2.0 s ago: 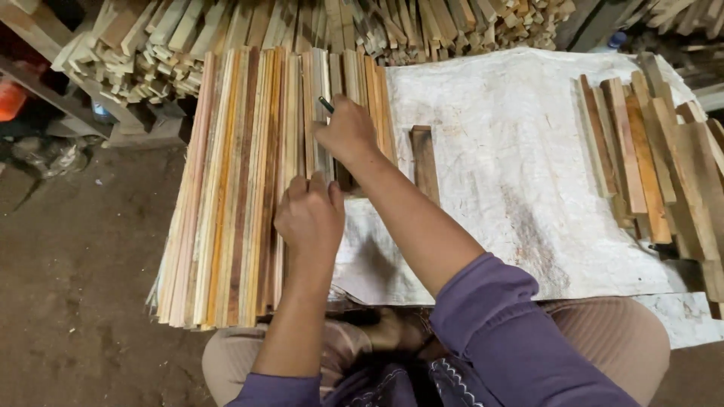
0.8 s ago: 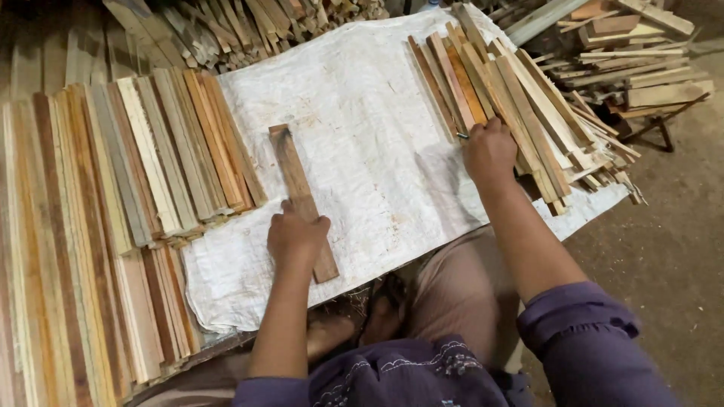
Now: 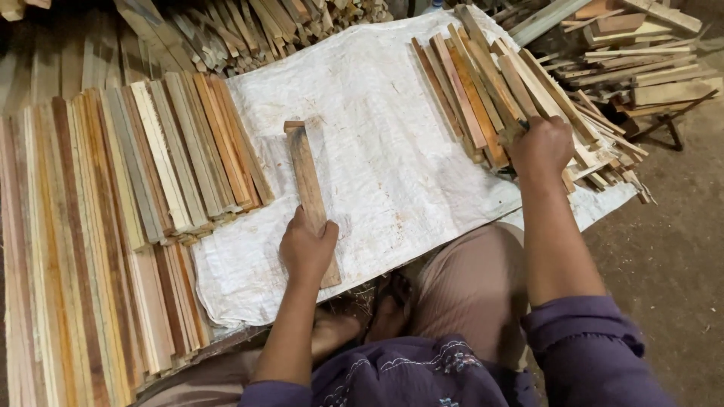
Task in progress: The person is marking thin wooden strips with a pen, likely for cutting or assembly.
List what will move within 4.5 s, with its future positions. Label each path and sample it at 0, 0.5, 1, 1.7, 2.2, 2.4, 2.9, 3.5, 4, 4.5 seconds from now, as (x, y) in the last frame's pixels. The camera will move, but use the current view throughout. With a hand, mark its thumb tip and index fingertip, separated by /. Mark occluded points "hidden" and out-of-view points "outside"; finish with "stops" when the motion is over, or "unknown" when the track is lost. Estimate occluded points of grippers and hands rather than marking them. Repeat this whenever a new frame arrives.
dark green pen: (523, 125) (365, 223) (370, 264) (388, 246) (384, 245) (383, 248) (383, 253) (378, 256) stops
wooden template with end stop: (312, 203) (306, 204) (309, 201) (315, 202) (315, 204) (317, 203) (328, 198) stops
brown wooden strip: (498, 87) (336, 196) (326, 197) (342, 193) (336, 197) (333, 198) (339, 195) stops
left hand: (330, 225)/(301, 209) (321, 214)/(299, 209) (317, 210)/(304, 208) (321, 215)/(307, 209) (321, 214)/(306, 210) (319, 212)/(305, 209) (328, 193)/(308, 190) (316, 170)/(299, 166) (316, 174)/(299, 168) (318, 172)/(310, 165)
right hand: (521, 133)/(530, 128) (360, 232)/(360, 230) (351, 273)/(353, 243) (384, 250)/(379, 236) (370, 250)/(376, 245) (374, 252)/(372, 237) (367, 258)/(367, 239) (363, 287)/(364, 234) (373, 273)/(364, 240) (374, 272)/(363, 242)

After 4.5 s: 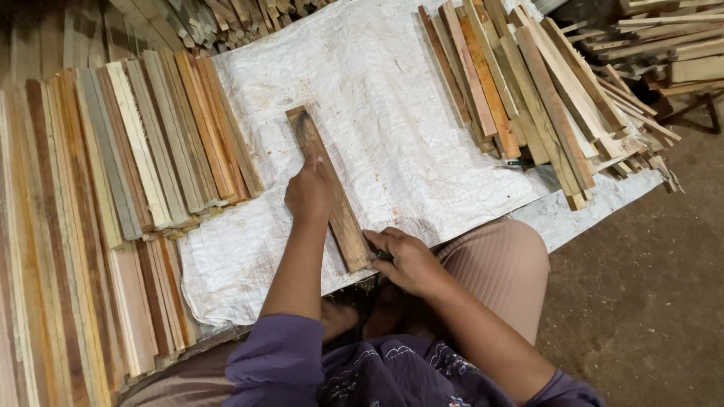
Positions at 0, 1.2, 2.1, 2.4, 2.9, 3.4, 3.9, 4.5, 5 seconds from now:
dark green pen: (382, 254) (386, 236) (384, 236) (369, 129) (335, 107) (348, 135) (371, 199) (392, 246) (384, 183)
wooden template with end stop: (329, 189) (330, 188) (329, 187) (330, 187) (330, 189) (329, 189) (325, 189) (325, 190) (286, 189)
left hand: (318, 160)/(310, 150) (315, 163)/(305, 150) (324, 159)/(320, 157) (323, 158)/(320, 154) (323, 159)/(322, 162) (322, 162)/(322, 164) (317, 162)/(314, 156) (317, 163)/(312, 152) (333, 209)/(313, 200)
right hand: (375, 267)/(365, 235) (379, 262)/(366, 224) (374, 261)/(366, 225) (370, 105)/(345, 126) (325, 111)/(324, 109) (335, 141)/(334, 145) (357, 202)/(353, 204) (376, 255)/(370, 258) (370, 183)/(366, 197)

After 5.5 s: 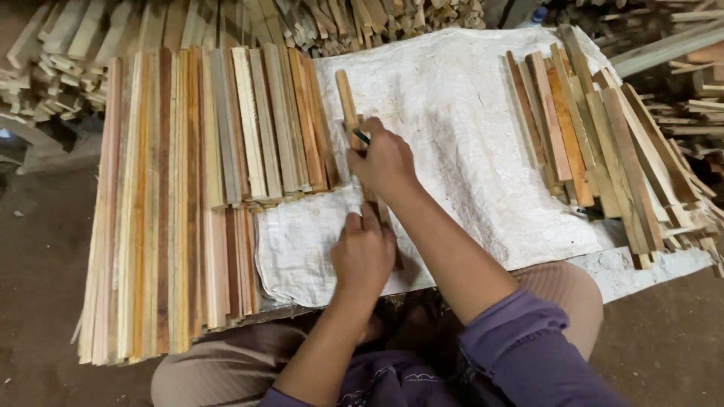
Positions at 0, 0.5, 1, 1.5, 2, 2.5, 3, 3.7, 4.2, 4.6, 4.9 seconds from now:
dark green pen: (362, 137) (240, 104) (476, 128) (575, 148) (553, 167) (434, 249) (434, 267) (436, 265) (435, 261) (436, 264) (441, 255)
wooden template with end stop: (381, 209) (381, 209) (381, 209) (368, 186) (371, 188) (376, 195) (396, 188) stops
brown wooden strip: (356, 145) (243, 120) stops
pink wooden strip: (552, 115) (552, 115) (552, 115) (552, 115) (541, 113) (419, 188) (416, 190) (419, 193) (417, 190) stops
left hand: (384, 232)/(363, 205) (250, 178)/(252, 185) (378, 205)/(355, 189) (379, 212)/(353, 192) (377, 204)/(355, 193) (381, 205)/(369, 200) (402, 192)/(387, 194) (393, 160)/(377, 153) (394, 160)/(375, 150) (391, 158)/(379, 147) (392, 158)/(378, 145)
right hand: (351, 155)/(364, 132) (233, 117)/(248, 107) (468, 137)/(483, 120) (553, 170)/(580, 151) (538, 171)/(548, 173) (425, 256)/(427, 243) (410, 278)/(422, 240) (416, 278)/(421, 240) (419, 276)/(421, 238) stops

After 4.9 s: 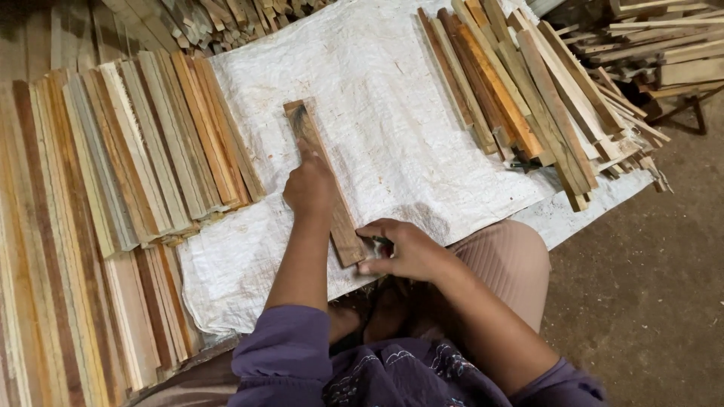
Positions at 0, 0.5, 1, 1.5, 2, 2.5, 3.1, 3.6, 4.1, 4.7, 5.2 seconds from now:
dark green pen: (382, 248) (343, 106) (330, 100) (345, 139) (368, 198) (389, 250) (407, 227) (363, 196) (373, 197) (386, 199) (386, 199)
wooden template with end stop: (325, 183) (326, 185) (324, 182) (322, 183) (318, 184) (316, 183) (304, 185) (293, 182) stops
pink wooden strip: (338, 185) (342, 189) (341, 190) (337, 187) (333, 188) (332, 186) (333, 187) (325, 178) (253, 143) (125, 133) (128, 152)
left hand: (316, 155)/(301, 143) (316, 157)/(301, 145) (316, 158)/(303, 146) (314, 154)/(304, 147) (316, 150)/(305, 151) (314, 151)/(297, 147) (306, 161)/(289, 148) (367, 239)/(335, 222) (308, 220)/(287, 203) (170, 188)/(166, 188) (322, 206)/(308, 182)
right hand: (361, 270)/(361, 235) (325, 102)/(322, 101) (316, 102)/(315, 105) (332, 141)/(329, 147) (351, 201)/(348, 207) (372, 255)/(368, 260) (388, 225)/(388, 245) (370, 204)/(368, 195) (277, 164)/(281, 155) (162, 144)/(162, 138) (319, 209)/(314, 177)

